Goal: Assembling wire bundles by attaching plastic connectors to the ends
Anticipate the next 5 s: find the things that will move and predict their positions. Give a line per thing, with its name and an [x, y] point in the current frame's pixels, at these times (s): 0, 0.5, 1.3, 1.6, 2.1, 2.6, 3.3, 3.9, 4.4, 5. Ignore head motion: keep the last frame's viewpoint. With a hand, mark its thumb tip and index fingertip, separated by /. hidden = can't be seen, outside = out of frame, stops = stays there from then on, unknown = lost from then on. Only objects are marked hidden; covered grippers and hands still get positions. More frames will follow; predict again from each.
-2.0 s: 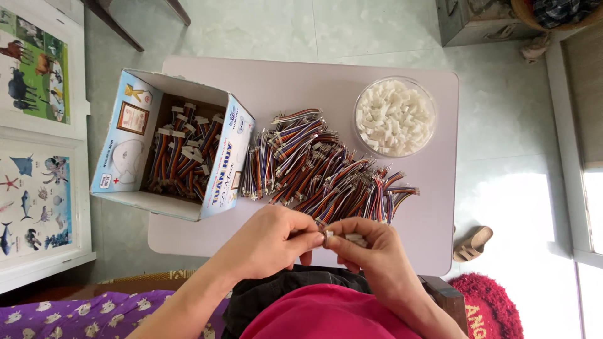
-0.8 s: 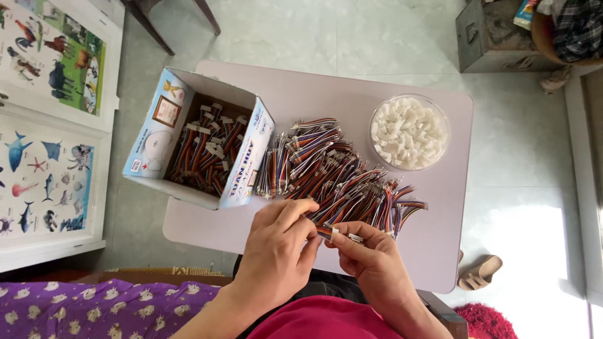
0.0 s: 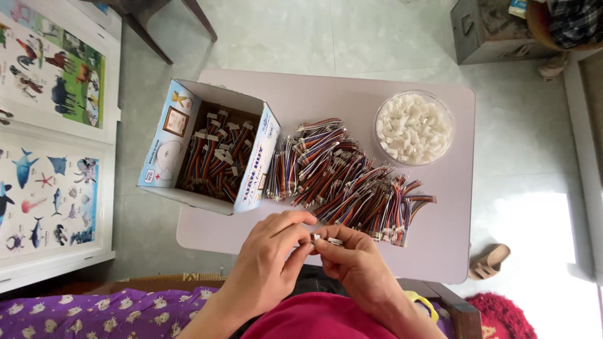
multicolored wire bundle: hidden hidden [291, 179] [315, 202] [304, 215] [299, 240] [283, 262] [290, 236] [306, 240] [312, 260]
handful of white plastic connectors: [334, 242] hidden hidden hidden hidden hidden hidden [324, 246] [330, 250] [338, 255]
left hand: [307, 243]/[309, 243] [192, 164]/[181, 141] [291, 194]/[297, 207] [304, 217]/[306, 219] [310, 212]/[323, 211] [303, 216]/[317, 215] [306, 249]/[304, 263] [299, 244]/[308, 248] [305, 248]/[317, 243] [313, 269]/[322, 269]
right hand: [318, 241]/[310, 236] [357, 224]/[340, 229] [320, 214]/[308, 215] [313, 215]/[316, 242] [307, 242]/[301, 251] [295, 264]/[299, 282] [307, 224]/[302, 236] [325, 221]/[310, 207] [329, 234]/[323, 239] [321, 257]/[317, 250]

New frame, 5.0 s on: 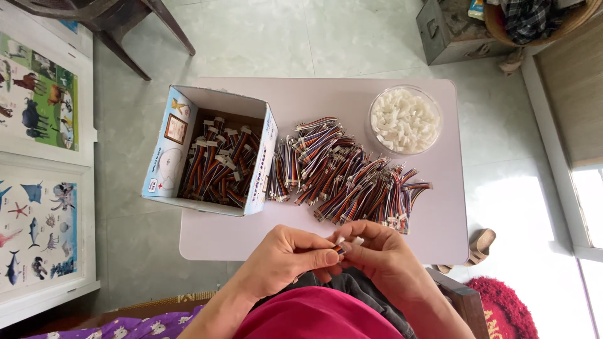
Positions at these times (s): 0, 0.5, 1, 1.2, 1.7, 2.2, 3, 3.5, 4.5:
multicolored wire bundle: [334, 250] [329, 253] [314, 256] [312, 256] [325, 249] [330, 254] [320, 243] [317, 244] [318, 237]
white plastic connector: [340, 241] [339, 246] [340, 249] [341, 249] [340, 246] [338, 253] [329, 241] [325, 243] [329, 237]
left hand: [336, 257]/[344, 257] [337, 263]/[340, 268] [330, 259]/[329, 267] [330, 259]/[327, 268] [331, 255]/[326, 264] [332, 258]/[329, 268] [322, 244]/[313, 265] [317, 247]/[305, 265] [322, 239]/[321, 246]
right hand: [341, 246]/[336, 240] [342, 254]/[331, 252] [347, 252]/[336, 244] [346, 256]/[335, 246] [347, 251]/[336, 241] [341, 257]/[335, 251] [329, 247]/[326, 244] [324, 250]/[322, 251] [331, 243]/[327, 238]

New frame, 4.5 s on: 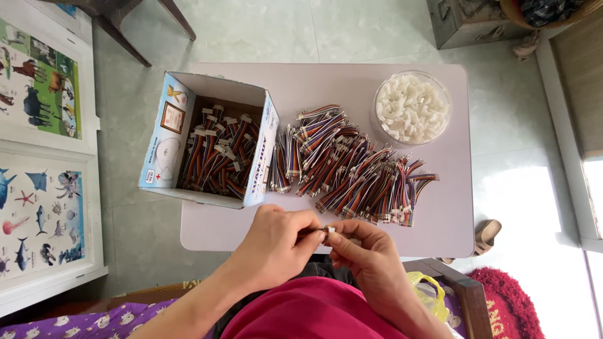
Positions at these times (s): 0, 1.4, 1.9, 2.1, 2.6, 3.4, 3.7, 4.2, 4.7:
multicolored wire bundle: [318, 231] [326, 222] [255, 166] hidden hidden hidden hidden hidden hidden
white plastic connector: [330, 231] [336, 222] [271, 162] hidden hidden hidden hidden hidden hidden
multicolored wire bundle: hidden hidden hidden hidden hidden [328, 186] [327, 199] [333, 234] [310, 227]
handful of white plastic connectors: hidden hidden hidden [358, 231] [349, 238] hidden hidden hidden [351, 212]
left hand: [322, 233]/[321, 239] [323, 228]/[320, 227] [253, 167]/[254, 173] [283, 164]/[282, 156] [310, 144]/[307, 138] [335, 196]/[345, 191] [343, 196]/[349, 197] [350, 223]/[363, 228] [333, 206]/[336, 221]
right hand: [332, 237]/[328, 231] [340, 226]/[337, 222] [348, 215]/[341, 215] [354, 206]/[346, 209] [343, 212]/[336, 217] [337, 220]/[337, 230] [338, 228]/[345, 243] [344, 199]/[332, 213] [362, 209]/[339, 181]

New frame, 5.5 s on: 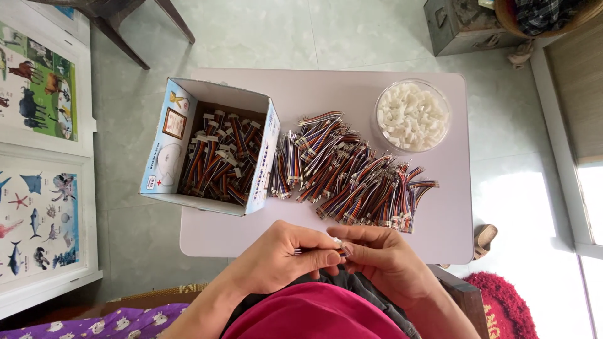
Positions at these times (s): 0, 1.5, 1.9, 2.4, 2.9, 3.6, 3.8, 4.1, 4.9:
multicolored wire bundle: [316, 250] [328, 251] [325, 244] [322, 239] [325, 237] [328, 223] [328, 223] [233, 158] hidden
white plastic connector: [336, 241] [337, 250] [332, 244] [329, 235] [333, 237] [339, 223] [336, 223] [250, 147] hidden
handful of white plastic connectors: hidden hidden hidden hidden hidden hidden hidden [360, 245] [329, 231]
left hand: [340, 258]/[345, 264] [328, 254]/[326, 263] [327, 249]/[324, 260] [320, 244]/[313, 264] [325, 239]/[298, 252] [322, 228]/[320, 227] [322, 230]/[322, 227] [236, 166]/[233, 158] [315, 209]/[318, 191]
right hand: [344, 249]/[330, 231] [339, 256]/[335, 252] [332, 249]/[330, 246] [332, 242]/[329, 238] [334, 244]/[331, 240] [340, 228]/[337, 225] [338, 228]/[335, 225] [353, 216]/[339, 220] [323, 198]/[315, 218]

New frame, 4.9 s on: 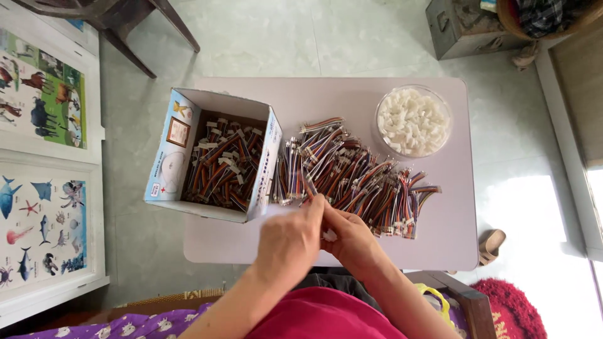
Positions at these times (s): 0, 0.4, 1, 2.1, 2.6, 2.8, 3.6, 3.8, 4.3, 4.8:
multicolored wire bundle: [314, 196] [304, 206] [309, 222] [317, 227] [321, 239] [320, 239] [326, 254] [325, 248] [323, 244] [320, 240]
handful of white plastic connectors: [330, 235] hidden hidden [343, 229] hidden hidden hidden hidden hidden hidden
left hand: [315, 213]/[319, 195] [326, 214]/[337, 214] [319, 217]/[330, 212] [326, 231]/[336, 230] [332, 243]/[339, 253] [332, 242]/[337, 252] [337, 261]/[339, 269] [327, 253]/[326, 265] [325, 251]/[323, 261] [322, 248]/[314, 258]
right hand: [323, 202]/[316, 222] [327, 231]/[319, 248] [334, 233]/[324, 241] [346, 231]/[332, 210] [344, 232]/[321, 224] [341, 249]/[328, 224] [338, 251]/[328, 242] [346, 246]/[336, 239] [339, 247]/[332, 236] [335, 245]/[329, 236]

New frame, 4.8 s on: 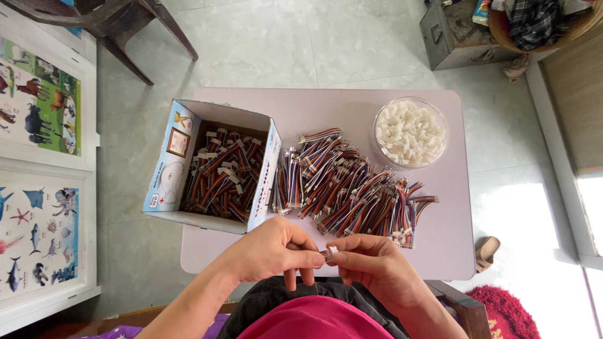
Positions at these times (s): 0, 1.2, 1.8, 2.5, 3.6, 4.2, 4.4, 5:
multicolored wire bundle: hidden hidden hidden hidden [327, 228] [333, 281] [318, 264] [327, 271]
left hand: [324, 263]/[316, 273] [326, 243]/[313, 265] [316, 257]/[306, 274] [233, 182]/[222, 153] [334, 230]/[344, 228] [353, 265]/[364, 269] [341, 247]/[346, 254] [338, 278]/[347, 283]
right hand: [336, 258]/[330, 249] [332, 254]/[328, 249] [322, 261]/[321, 254] [392, 217]/[385, 210] [327, 253]/[328, 272] [347, 236]/[349, 264] [359, 234]/[340, 214] [343, 268]/[334, 258]

